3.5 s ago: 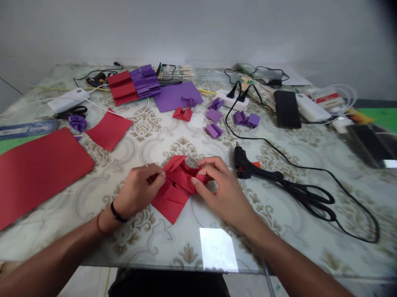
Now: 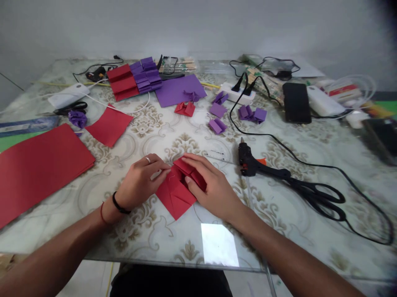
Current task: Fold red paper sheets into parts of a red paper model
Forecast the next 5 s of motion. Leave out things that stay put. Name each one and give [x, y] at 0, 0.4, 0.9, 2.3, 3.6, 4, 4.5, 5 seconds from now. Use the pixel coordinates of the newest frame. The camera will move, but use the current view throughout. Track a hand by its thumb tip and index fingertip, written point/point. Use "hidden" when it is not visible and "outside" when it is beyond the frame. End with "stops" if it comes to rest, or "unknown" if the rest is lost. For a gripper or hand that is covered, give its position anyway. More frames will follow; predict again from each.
folded red paper model: [179, 187] [177, 190] [177, 193] [179, 194] [178, 194] [179, 195] [178, 192] [186, 183]
left hand: [167, 169]/[171, 169] [169, 167]/[172, 169] [167, 167]/[174, 169] [167, 183]/[169, 189] [147, 150]/[147, 157] [140, 147]/[142, 153] [167, 177]/[166, 176] [176, 192]/[181, 190]
right hand: [188, 176]/[180, 160] [186, 179]/[177, 164] [186, 181]/[175, 168] [185, 182]/[175, 170] [189, 179]/[180, 167] [192, 175]/[183, 166] [188, 179]/[178, 169] [189, 188]/[184, 188]

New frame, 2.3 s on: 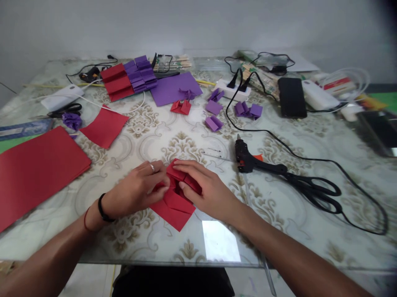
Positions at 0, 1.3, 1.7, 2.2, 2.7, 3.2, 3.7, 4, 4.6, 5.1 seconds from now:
folded red paper model: [176, 194] [175, 194] [176, 194] [174, 192] [182, 183] [182, 189] [182, 195] [181, 189] [179, 190] [185, 189]
left hand: [164, 184]/[166, 189] [143, 151]/[143, 158] [136, 147]/[138, 154] [163, 177]/[163, 177] [173, 192]/[178, 189] [176, 197]/[178, 197] [173, 197]/[174, 203] [167, 185]/[175, 174] [168, 187]/[178, 176] [183, 209]/[186, 186]
right hand: [182, 182]/[171, 170] [186, 178]/[176, 167] [189, 174]/[179, 165] [185, 179]/[174, 168] [185, 187]/[180, 187] [182, 189]/[181, 197] [194, 183]/[190, 189] [224, 148]/[224, 167] [190, 184]/[185, 183] [193, 178]/[186, 161]

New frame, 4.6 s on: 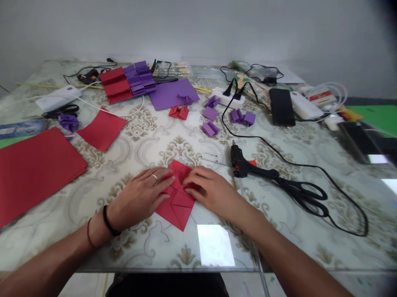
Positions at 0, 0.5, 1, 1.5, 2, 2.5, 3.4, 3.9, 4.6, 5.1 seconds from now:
folded red paper model: [177, 194] [183, 193] [183, 186] [178, 183] [172, 182] [176, 178] [173, 175] [176, 180] [171, 180] [170, 181]
left hand: [166, 191]/[177, 180] [181, 213]/[184, 190] [173, 210]/[173, 207] [176, 217]/[163, 210] [174, 215]/[164, 205] [175, 214]/[161, 205] [171, 203]/[161, 208] [160, 203]/[168, 212] [162, 194]/[165, 171] [159, 187]/[173, 177]
right hand: [188, 188]/[183, 187] [191, 182]/[184, 165] [203, 164]/[198, 155] [196, 169]/[191, 161] [188, 169]/[182, 166] [200, 162]/[192, 159] [198, 161]/[191, 156] [195, 161]/[190, 157] [185, 173]/[178, 161] [180, 184]/[174, 180]

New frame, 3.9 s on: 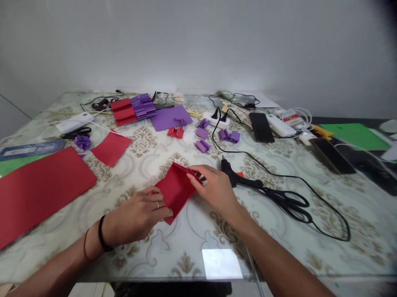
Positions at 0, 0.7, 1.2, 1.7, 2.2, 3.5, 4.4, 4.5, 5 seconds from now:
folded red paper model: [175, 191] [171, 191] [170, 192] [172, 191] [166, 190] stops
left hand: [162, 210]/[169, 219] [164, 204]/[165, 182] [160, 198]/[173, 189] [165, 208]/[173, 189] [88, 151]/[86, 142] unknown
right hand: [191, 173]/[187, 170] [183, 185]/[176, 174] [179, 195]/[174, 191] [178, 211]/[174, 192] [177, 222]/[167, 191] [179, 205]/[170, 191] stops

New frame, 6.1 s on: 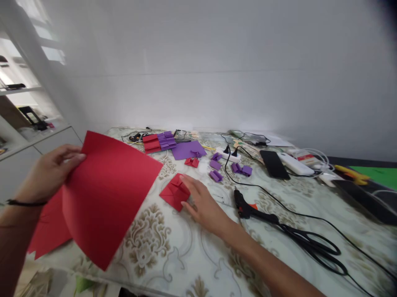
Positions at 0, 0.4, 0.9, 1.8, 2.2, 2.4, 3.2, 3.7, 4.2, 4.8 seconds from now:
large red paper sheet: [109, 191] [179, 230] [192, 262] [189, 250] [193, 252] [190, 250] [192, 244] [189, 244] [189, 261] [194, 256]
left hand: [90, 157]/[86, 155] [149, 195]/[146, 197] [143, 287]/[169, 260] [169, 243]/[160, 259] [168, 239]/[163, 255] [169, 239]/[164, 257] [154, 228]/[152, 238] [129, 204]/[124, 213] [160, 212]/[157, 232] [179, 253]/[184, 225]
right hand: [184, 201]/[179, 179] [210, 279]/[189, 258] outside/[212, 290] [206, 243]/[205, 215] [222, 221]/[222, 203] [206, 242]/[207, 208] [209, 219]/[206, 214] [201, 222]/[195, 217] [201, 229]/[194, 224] [200, 235]/[190, 208]

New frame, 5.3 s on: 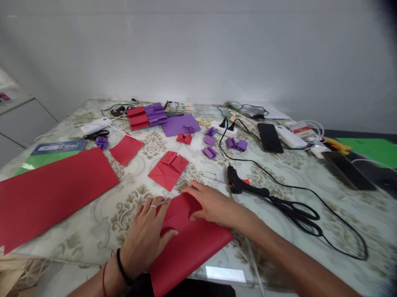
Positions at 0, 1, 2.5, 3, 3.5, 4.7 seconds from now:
large red paper sheet: [187, 238] [178, 216] [192, 202] [195, 207] [195, 208] [183, 239]
left hand: [171, 227]/[171, 200] [169, 202]/[160, 204] [172, 176]/[174, 170] [175, 183]/[177, 176] [174, 180]/[176, 177] [184, 214]/[187, 218]
right hand: [190, 215]/[182, 196] [207, 175]/[205, 163] [198, 189]/[200, 185] [199, 187]/[200, 192] [202, 187]/[203, 191] [198, 195]/[194, 192]

